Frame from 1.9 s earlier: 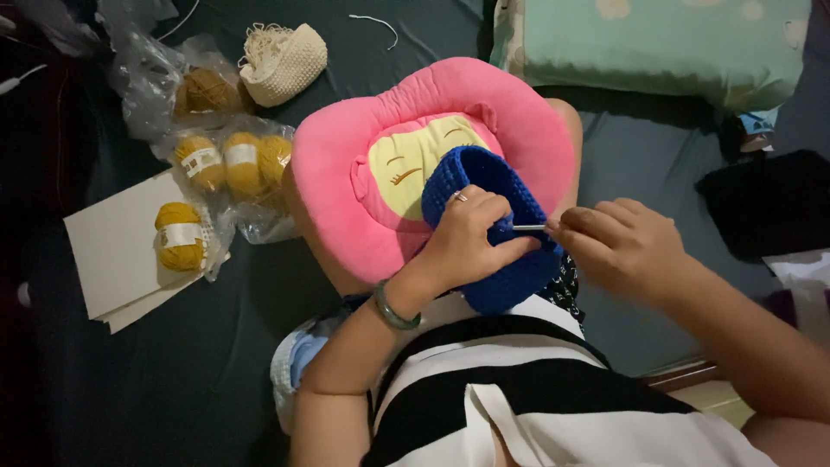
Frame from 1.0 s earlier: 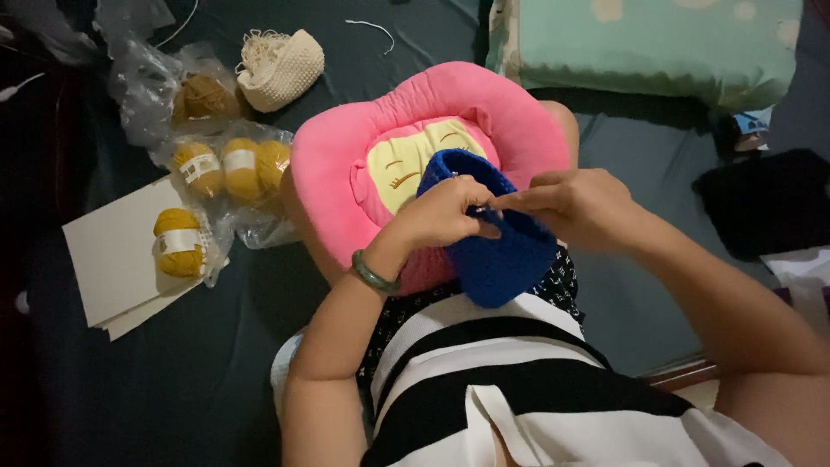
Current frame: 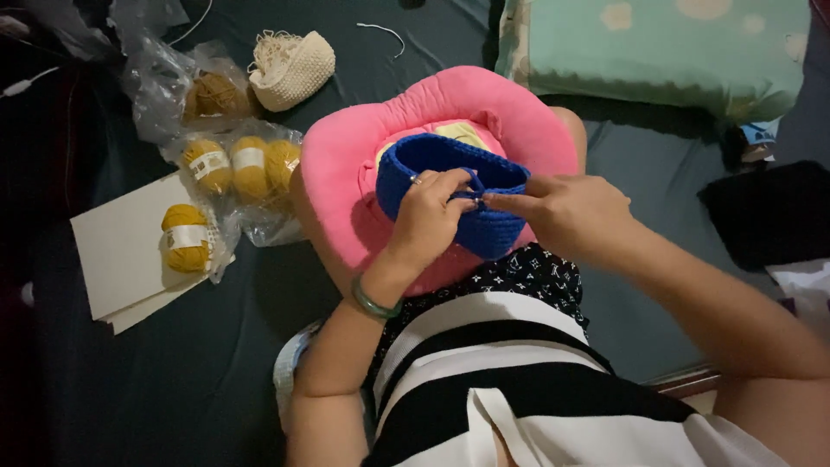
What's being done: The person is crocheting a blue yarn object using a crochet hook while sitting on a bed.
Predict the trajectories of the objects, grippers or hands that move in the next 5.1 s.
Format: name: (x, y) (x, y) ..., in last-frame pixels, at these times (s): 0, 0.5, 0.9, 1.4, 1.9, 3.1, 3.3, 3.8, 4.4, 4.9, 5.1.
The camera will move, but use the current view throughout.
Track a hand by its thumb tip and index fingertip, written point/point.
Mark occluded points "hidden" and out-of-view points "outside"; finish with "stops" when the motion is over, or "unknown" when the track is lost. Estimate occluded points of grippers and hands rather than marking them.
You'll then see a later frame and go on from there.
blue crocheted pouch: (454, 195) (455, 181) (455, 179) (469, 181) (469, 180) (479, 241) (476, 238) (491, 240) (492, 215) (460, 180) (455, 174)
crochet hook with pink handle: (532, 200) (517, 207) (501, 210) (566, 210) (531, 217) (562, 216) (577, 214) (541, 220) (534, 206) (537, 194) (528, 195)
left hand: (474, 202)/(474, 178) (468, 204)/(464, 183) (473, 205)/(454, 178) (488, 209)/(488, 190) (481, 208)/(480, 195) (512, 235)/(481, 221) (503, 254)/(483, 234) (503, 255)/(487, 227) (471, 210)/(473, 202) (459, 192)/(459, 180) (461, 193)/(458, 183)
right hand: (531, 204)/(487, 202) (513, 213)/(478, 192) (493, 207)/(487, 195) (552, 212)/(512, 197) (514, 212)/(501, 188) (534, 220)/(528, 226) (533, 220)/(554, 236) (519, 219)/(492, 206) (529, 203)/(487, 195) (526, 211)/(479, 190) (516, 207)/(475, 184)

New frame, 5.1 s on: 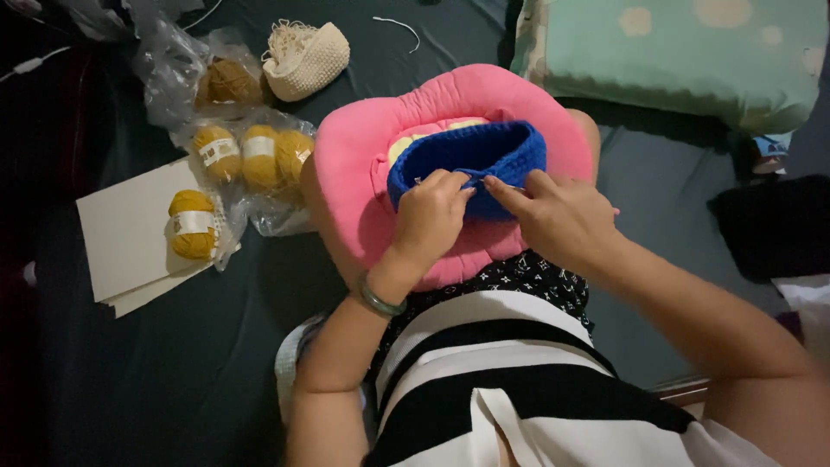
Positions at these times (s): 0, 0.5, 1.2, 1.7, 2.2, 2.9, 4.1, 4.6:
crochet hook with pink handle: (541, 196) (529, 202) (565, 193) (534, 206) (549, 204) (561, 196) (527, 210) (524, 212)
left hand: (473, 191)/(470, 181) (477, 189)/(473, 179) (484, 195)/(487, 184) (475, 197)/(483, 188) (478, 199)/(482, 188) (477, 198)/(482, 190) (474, 194)/(481, 182) (456, 196)/(473, 174)
right hand: (528, 207)/(488, 182) (513, 200)/(490, 189) (532, 198)/(522, 192) (526, 195)/(503, 170) (546, 194)/(502, 190) (547, 205)/(500, 195) (502, 206)/(487, 190) (499, 204)/(505, 183)

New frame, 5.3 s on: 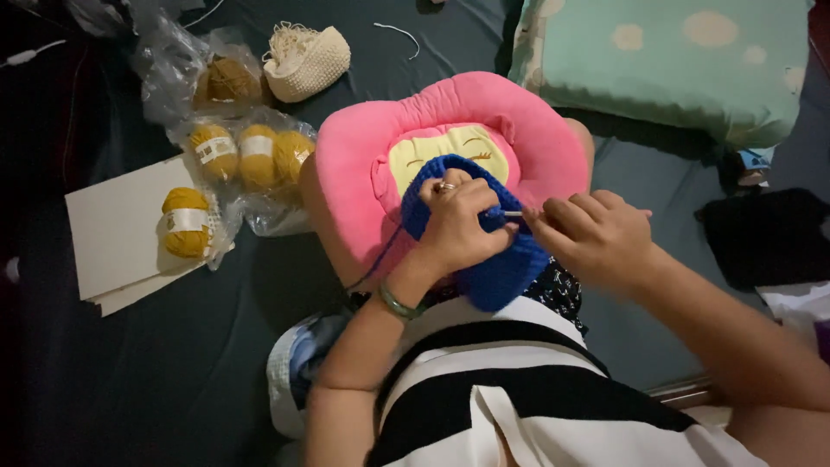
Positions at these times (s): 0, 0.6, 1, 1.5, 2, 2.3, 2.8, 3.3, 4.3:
blue crocheted pouch: (477, 232) (474, 233) (481, 223) (464, 192) (457, 191) (459, 187) (466, 187) stops
crochet hook with pink handle: (573, 214) (549, 219) (531, 203) (526, 174) (538, 183) (531, 205) (517, 218) (563, 201) (512, 218)
left hand: (514, 232)/(493, 220) (502, 241)/(495, 210) (471, 211)/(470, 206) (457, 195)/(463, 186) (462, 195)/(465, 188) (462, 204)/(459, 196) (461, 207)/(456, 197) (478, 219)/(481, 215) (461, 213)/(465, 184)
right hand: (539, 218)/(537, 221) (534, 214)/(506, 194) (509, 201)/(474, 187) (512, 177)/(479, 168) (529, 207)/(487, 193) (513, 224)/(484, 195) (487, 211)/(482, 208) (544, 215)/(502, 211) (488, 209)/(474, 195)

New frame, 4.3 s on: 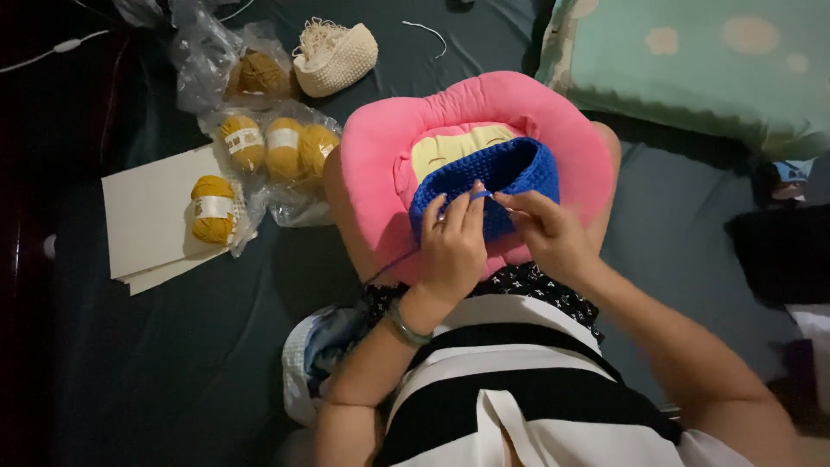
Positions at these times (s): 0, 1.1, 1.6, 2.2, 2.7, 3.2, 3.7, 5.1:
blue crocheted pouch: (485, 189) (503, 223) (488, 227) (493, 211) (482, 203) (473, 178) (489, 197) (495, 191)
crochet hook with pink handle: (532, 219) (584, 215) (608, 219) (550, 206) (531, 192) (555, 188) (536, 205) (513, 215)
left hand: (481, 211)/(486, 182) (531, 227)/(511, 215) (506, 256)/(506, 239) (509, 228)/(497, 200) (466, 208)/(470, 198) (473, 195)/(468, 185) (476, 203)/(470, 187) (480, 222)/(479, 187)
right hand: (508, 209)/(494, 194) (570, 222)/(543, 215) (562, 233)/(557, 229) (525, 197)/(496, 181) (511, 187)/(485, 178) (533, 203)/(496, 183) (520, 203)/(502, 201) (504, 206)/(497, 190)

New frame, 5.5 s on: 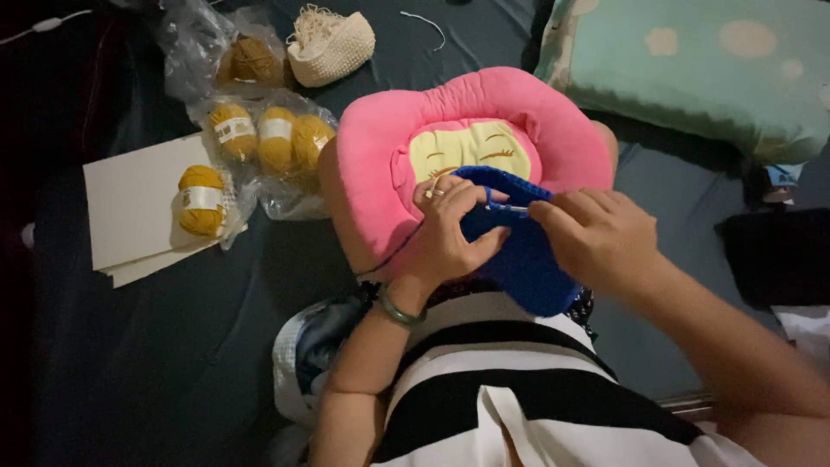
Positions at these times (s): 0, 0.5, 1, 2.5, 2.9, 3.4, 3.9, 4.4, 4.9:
blue crocheted pouch: (512, 236) (475, 235) (501, 235) (470, 194) (469, 165) (486, 190) (486, 189) (482, 190) (519, 209)
crochet hook with pink handle: (565, 217) (581, 221) (591, 224) (546, 194) (505, 199) (566, 202) (527, 223) (521, 222) (552, 206)
left hand: (505, 235)/(503, 203) (501, 235)/(493, 224) (514, 260)/(508, 249) (470, 203)/(463, 185) (472, 193)/(464, 184) (482, 214)/(483, 204) (468, 215)/(473, 208) (468, 212)/(466, 183) (493, 232)/(481, 200)
right hand: (539, 222)/(530, 214) (541, 227)/(540, 238) (602, 222)/(568, 235) (510, 235)/(493, 191) (491, 191)/(474, 188) (535, 209)/(518, 204) (514, 216)/(494, 196) (496, 215)/(476, 194) (539, 207)/(520, 200)

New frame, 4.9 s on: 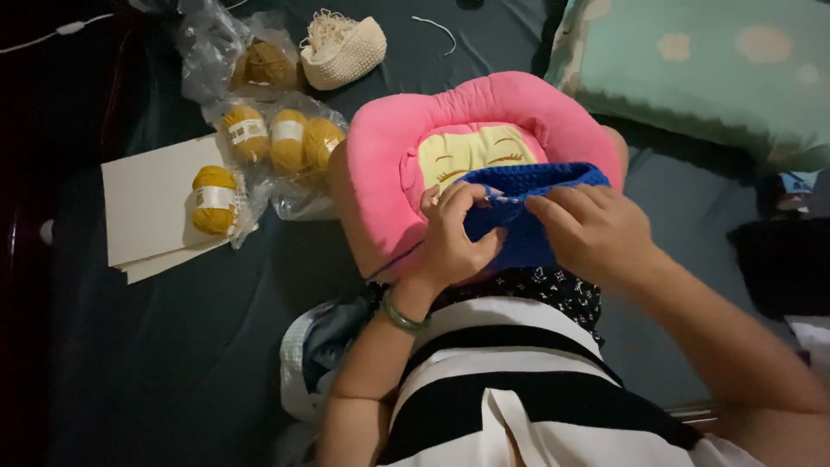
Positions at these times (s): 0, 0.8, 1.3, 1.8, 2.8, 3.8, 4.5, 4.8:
blue crocheted pouch: (529, 213) (506, 242) (479, 233) (514, 236) (483, 216) (485, 212) (480, 177) (485, 186)
crochet hook with pink handle: (563, 210) (586, 217) (597, 218) (573, 208) (547, 216) (558, 227) (506, 220) (527, 231)
left hand: (503, 235)/(491, 203) (547, 235)/(492, 226) (517, 241)/(507, 228) (505, 231)/(500, 213) (440, 216)/(479, 205) (481, 233)/(487, 204) (488, 207)/(475, 186) (479, 216)/(472, 194)
right hand: (549, 211)/(530, 203) (550, 234)/(538, 229) (593, 220)/(560, 224) (562, 207)/(535, 190) (526, 213)/(494, 193) (555, 237)/(511, 225) (499, 215)/(493, 206) (513, 220)/(491, 212)

